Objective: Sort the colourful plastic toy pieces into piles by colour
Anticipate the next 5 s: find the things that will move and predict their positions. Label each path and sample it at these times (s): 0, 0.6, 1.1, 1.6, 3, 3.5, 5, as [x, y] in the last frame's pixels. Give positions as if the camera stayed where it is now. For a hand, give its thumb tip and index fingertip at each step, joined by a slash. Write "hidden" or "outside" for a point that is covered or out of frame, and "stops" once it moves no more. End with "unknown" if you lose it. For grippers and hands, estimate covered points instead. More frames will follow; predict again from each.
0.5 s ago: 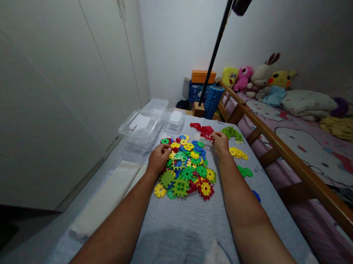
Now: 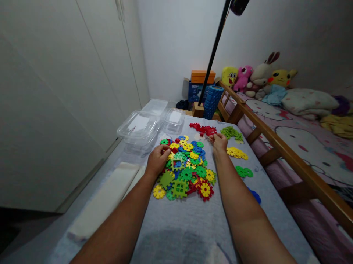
small red toy piece: [202, 135] [202, 135] [202, 135] [201, 134] [195, 129] [197, 128] [198, 131]
right hand: [212, 133]/[217, 134] [209, 137]/[208, 135] [204, 139]/[203, 135] [204, 139]/[200, 135] [195, 130]/[194, 128] [198, 131]/[197, 128] [202, 129]/[199, 128]

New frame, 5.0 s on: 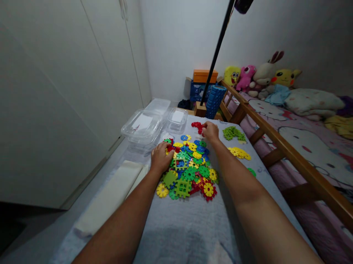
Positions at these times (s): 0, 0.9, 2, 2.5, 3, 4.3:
small red toy piece: hidden hidden hidden [203, 137] [210, 132] hidden
left hand: [172, 150]/[172, 146] [173, 152]/[174, 148] [177, 152]/[177, 151] stops
right hand: [205, 129]/[202, 128] [186, 144]/[180, 143] [193, 152]/[186, 150] [203, 138]/[202, 136] [209, 131]/[208, 130] [205, 170]/[202, 164]

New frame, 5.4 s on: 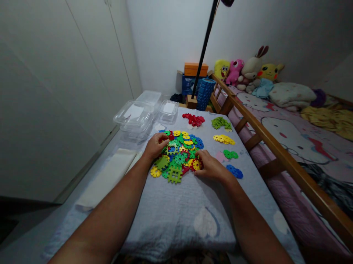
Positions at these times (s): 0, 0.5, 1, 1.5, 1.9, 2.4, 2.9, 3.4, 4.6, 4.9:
large red toothed piece: hidden [197, 155] [193, 147] [195, 147] [196, 147] [200, 128] [199, 120] [199, 120] hidden hidden
red ring piece: hidden hidden hidden hidden hidden hidden hidden hidden [188, 148] [194, 130]
left hand: [168, 141]/[169, 139] [177, 145]/[177, 141] [180, 185]/[188, 153] [181, 170]/[188, 152] [184, 160]/[185, 149] [172, 141]/[170, 137] [169, 141]/[166, 137] [167, 141]/[166, 138] [162, 137]/[164, 136] [161, 136]/[162, 136]
right hand: [195, 173]/[193, 158] [192, 156]/[191, 153] [198, 145]/[196, 146] [199, 146]/[200, 144] [200, 146]/[201, 144] [204, 128]/[206, 127] [200, 120]/[203, 118] [203, 120]/[206, 118] [190, 147]/[189, 147] [197, 130]/[198, 130]

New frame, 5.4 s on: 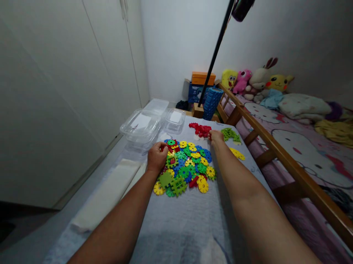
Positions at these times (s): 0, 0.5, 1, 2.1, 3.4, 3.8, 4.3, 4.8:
flat red gear piece: hidden hidden hidden [202, 160] [201, 144] [206, 135] [201, 133] hidden
right hand: [207, 131]/[211, 131] [207, 133]/[209, 129] [206, 134]/[206, 130] [203, 166]/[199, 162] [203, 148]/[204, 147] [205, 137]/[205, 136] [201, 132]/[202, 130] [203, 153]/[203, 151]

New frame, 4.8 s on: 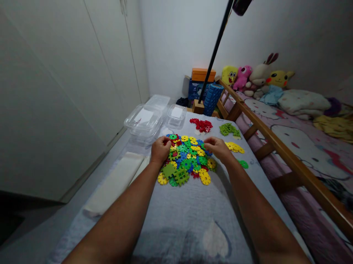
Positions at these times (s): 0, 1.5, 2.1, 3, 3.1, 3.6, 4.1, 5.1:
flat red gear piece: hidden [207, 157] [207, 132] [206, 129] hidden hidden hidden hidden
flat red gear piece: hidden hidden hidden hidden hidden hidden [200, 146] [204, 137]
right hand: [204, 146]/[204, 144] [210, 162]/[209, 160] [205, 134]/[208, 134] [208, 134]/[207, 133] [206, 141]/[204, 140] [201, 149]/[197, 146] [199, 147]/[197, 147] [205, 142]/[205, 142]

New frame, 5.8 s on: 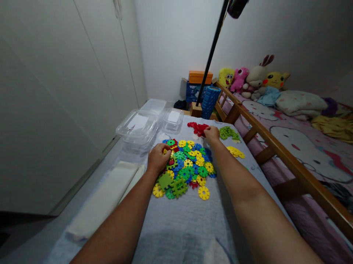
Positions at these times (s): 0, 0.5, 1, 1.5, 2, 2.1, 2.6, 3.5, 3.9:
blue gear piece: hidden hidden hidden [212, 161] [231, 167] [241, 176] [246, 189] stops
right hand: [205, 133]/[203, 132] [203, 132]/[201, 131] [212, 160]/[208, 156] [211, 164]/[207, 156] [233, 166]/[230, 163] [241, 173]/[239, 171] [247, 185]/[244, 185] [212, 170]/[213, 168] [211, 173]/[208, 170]

